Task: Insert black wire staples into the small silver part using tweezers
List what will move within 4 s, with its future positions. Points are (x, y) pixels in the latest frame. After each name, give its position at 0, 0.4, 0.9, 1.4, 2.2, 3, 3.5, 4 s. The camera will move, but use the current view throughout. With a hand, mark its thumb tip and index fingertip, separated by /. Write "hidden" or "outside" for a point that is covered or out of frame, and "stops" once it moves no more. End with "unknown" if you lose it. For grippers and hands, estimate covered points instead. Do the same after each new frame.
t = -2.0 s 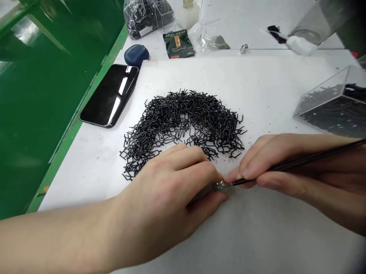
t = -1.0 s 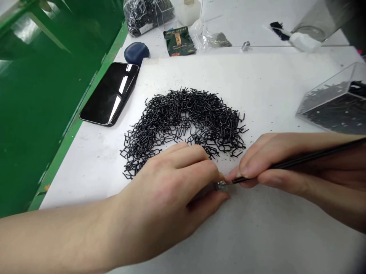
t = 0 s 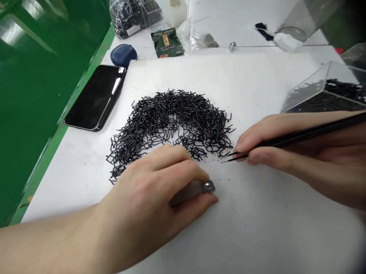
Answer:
black tweezers: (297, 137) (294, 138) (292, 144) (296, 136) (285, 157) (287, 143) (286, 153) (286, 162)
left hand: (205, 184)/(201, 187) (198, 184)/(214, 186) (201, 181)/(205, 189) (205, 181)/(204, 187) (221, 185)/(209, 186) (208, 181)/(203, 190) (204, 179)/(203, 190) (208, 182)/(202, 193)
right hand: (245, 159)/(241, 151) (238, 159)/(234, 156) (232, 162)/(233, 161) (240, 156)/(235, 151) (235, 182)/(226, 179) (232, 157)/(230, 160) unknown

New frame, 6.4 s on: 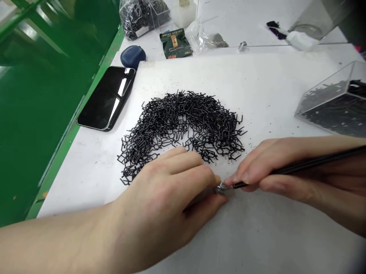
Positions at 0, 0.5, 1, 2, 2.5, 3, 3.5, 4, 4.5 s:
black tweezers: (300, 166) (313, 185) (330, 212) stops
small silver metal block: (221, 188) (220, 189) (219, 189) (220, 188) (226, 180) (224, 166) (228, 163) (232, 167) (236, 168)
small bent black piece: hidden hidden hidden hidden hidden (273, 143) (251, 162) (257, 168) (255, 168)
left hand: (217, 182)/(212, 193) (216, 187)/(216, 190) (211, 186)/(219, 189) (214, 197)/(234, 190) (219, 206)/(265, 181) (233, 189)/(232, 162) (252, 200)/(238, 153) (259, 190)/(233, 161) (268, 192)/(235, 161)

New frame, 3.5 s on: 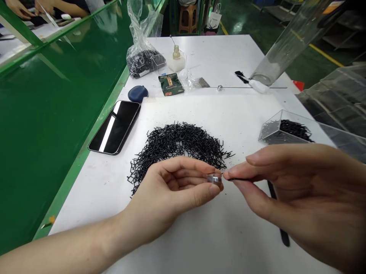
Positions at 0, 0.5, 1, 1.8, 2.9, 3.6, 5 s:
small silver metal block: (214, 180) (217, 182) (219, 183) (220, 189) (219, 190) (213, 181) (219, 206)
small bent black piece: (228, 179) (231, 182) (232, 183) (235, 191) (236, 191) (247, 170) (249, 176)
left hand: (231, 204)/(219, 174) (233, 196)/(217, 179) (237, 197)/(218, 179) (238, 208)/(218, 186) (241, 222)/(217, 189) (235, 202)/(226, 175) (213, 225)/(248, 180)
right hand: (236, 180)/(248, 167) (235, 182)/(248, 160) (234, 181)/(240, 166) (236, 189)/(244, 185) (235, 189)/(249, 192) (241, 174)/(266, 164) (238, 178)/(275, 173)

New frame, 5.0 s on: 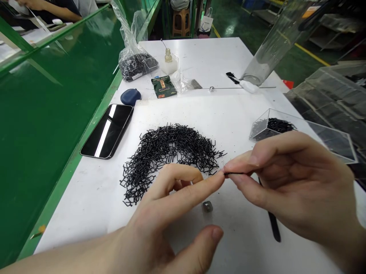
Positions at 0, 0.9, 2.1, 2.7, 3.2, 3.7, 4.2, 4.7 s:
black tweezers: (271, 213) (271, 213) (271, 213) (271, 213) (278, 208) (301, 130) (286, 154) (273, 162)
small bent black piece: (235, 174) (238, 169) (256, 141) hidden hidden hidden hidden hidden
left hand: (204, 225)/(233, 178) (199, 212)/(238, 172) (206, 208)/(223, 184) (196, 201)/(224, 199) (208, 205)/(220, 206) (210, 206)/(220, 209) (209, 203)/(212, 208) (209, 204)/(214, 212)
right hand: (227, 177)/(257, 170) (226, 177)/(261, 164) (253, 144)/(266, 140) (275, 160)/(283, 156) (255, 178)/(258, 176) (262, 137)/(243, 148) (234, 166)/(231, 163) (229, 171)/(226, 162)

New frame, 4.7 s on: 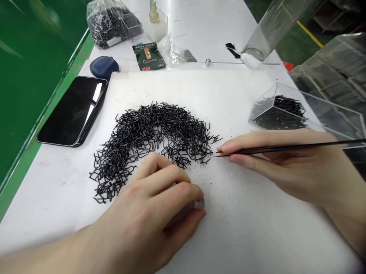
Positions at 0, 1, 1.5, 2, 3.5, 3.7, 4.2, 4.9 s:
black tweezers: (292, 148) (301, 140) (297, 141) (293, 141) (290, 141) (289, 142) (275, 185) (259, 190)
small silver metal block: (198, 204) (198, 200) (198, 199) (197, 199) (197, 200) (197, 200) (198, 196) (199, 198)
left hand: (199, 198)/(204, 207) (197, 194)/(202, 200) (196, 194)/(201, 199) (195, 195)/(201, 200) (196, 194)/(200, 202) (197, 195)/(202, 201) (199, 194)/(196, 200) (199, 192)/(193, 203)
right hand: (223, 159)/(221, 149) (227, 155)/(226, 150) (228, 155)/(226, 152) (229, 155)/(227, 153) (228, 154)/(226, 153) (228, 153)/(226, 153) (214, 200)/(210, 203) (216, 202)/(208, 204)

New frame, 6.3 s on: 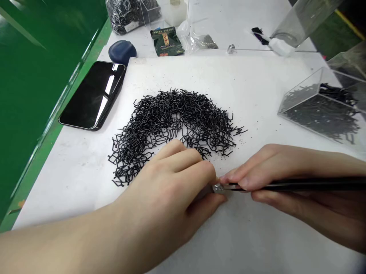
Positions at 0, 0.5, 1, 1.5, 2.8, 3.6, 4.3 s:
black tweezers: (297, 185) (293, 182) (295, 182) (315, 147) (323, 139) (299, 181) (296, 180)
left hand: (218, 181)/(206, 197) (217, 181)/(207, 196) (215, 182)/(204, 198) (216, 184)/(207, 194) (208, 178)/(219, 186) (210, 180)/(207, 191) (214, 182)/(209, 192)
right hand: (228, 225)/(220, 180) (244, 191)/(240, 194) (245, 189)/(239, 196) (266, 156)/(263, 150) (249, 148)/(250, 145) (241, 194)/(236, 195) (241, 188)/(236, 195)

